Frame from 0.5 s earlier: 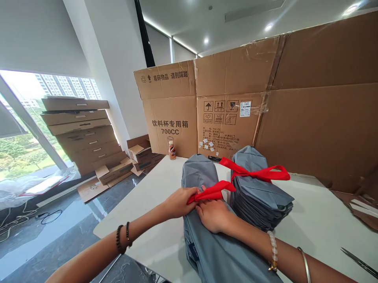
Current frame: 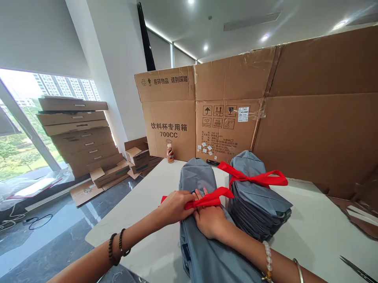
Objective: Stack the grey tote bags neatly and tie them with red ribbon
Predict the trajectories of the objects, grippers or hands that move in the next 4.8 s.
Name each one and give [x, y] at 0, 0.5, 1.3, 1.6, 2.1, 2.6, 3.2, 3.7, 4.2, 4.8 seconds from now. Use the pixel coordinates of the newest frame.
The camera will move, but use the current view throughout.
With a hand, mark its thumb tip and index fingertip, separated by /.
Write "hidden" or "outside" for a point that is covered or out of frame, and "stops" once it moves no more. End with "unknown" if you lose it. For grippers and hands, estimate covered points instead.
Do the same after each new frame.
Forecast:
stack of grey tote bags tied with red ribbon: [199, 190] [199, 194] [200, 195] [201, 194] [203, 194] [203, 196] [188, 215] stops
folded grey tote bag: [219, 248] [222, 253] [230, 274] [232, 276] [232, 274] [227, 268] [229, 259] [225, 246] [206, 212] [202, 203]
left hand: [192, 207]/[192, 208] [190, 204]/[183, 206] [191, 207]/[188, 207] [197, 209]/[193, 207] [199, 207]/[194, 207] [205, 202]/[198, 205] outside unknown
right hand: [193, 208]/[194, 193] [194, 211]/[197, 200] [195, 220]/[197, 206] [198, 235]/[203, 217] [195, 225]/[201, 212] outside [197, 184]/[200, 181] [199, 186]/[201, 182] [194, 167]/[196, 164] [192, 161]/[195, 160]

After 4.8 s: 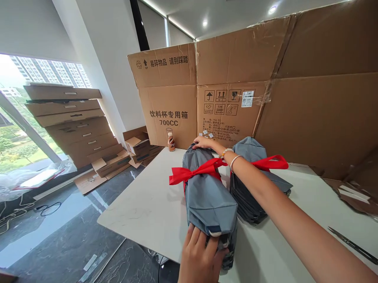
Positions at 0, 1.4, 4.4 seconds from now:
stack of grey tote bags tied with red ribbon: [207, 197] [211, 204] [202, 182]
left hand: [223, 243]/[222, 232] [212, 189]/[206, 180] [179, 198]/[188, 193]

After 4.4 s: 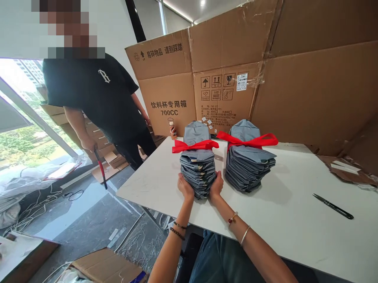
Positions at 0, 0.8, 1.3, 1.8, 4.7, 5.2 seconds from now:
stack of grey tote bags tied with red ribbon: [198, 161] [196, 164] [196, 161] [198, 162] hidden [193, 177]
left hand: [178, 174]/[187, 171] [176, 178]/[180, 171] [176, 176]/[184, 173] [182, 152]/[184, 141] [215, 215]/[203, 198] [128, 178]/[139, 177]

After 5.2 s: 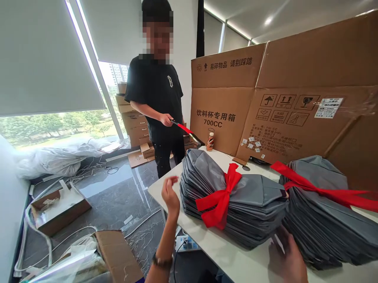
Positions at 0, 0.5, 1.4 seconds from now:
right hand: [286, 229]/[277, 223] [282, 219]/[276, 211] [284, 221]/[270, 216]

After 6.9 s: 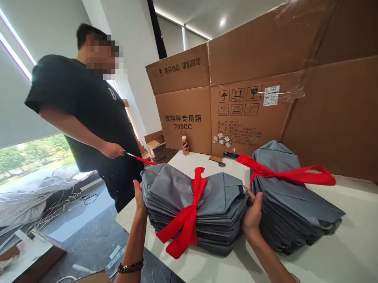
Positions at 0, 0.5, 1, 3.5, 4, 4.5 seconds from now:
left hand: [136, 175]/[148, 181] [142, 174]/[153, 175] [140, 178]/[152, 175] [256, 218]/[245, 210] [258, 219]/[244, 208] outside

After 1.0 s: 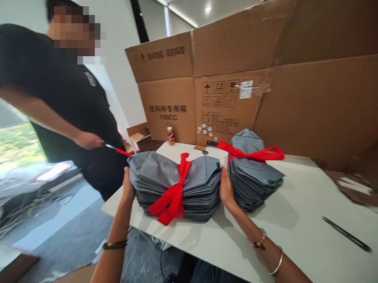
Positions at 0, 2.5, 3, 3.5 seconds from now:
stack of grey tote bags tied with red ribbon: [176, 187] [183, 192] stops
left hand: [126, 167]/[138, 164] [231, 193]/[224, 189] [233, 193]/[223, 188] outside/[259, 272]

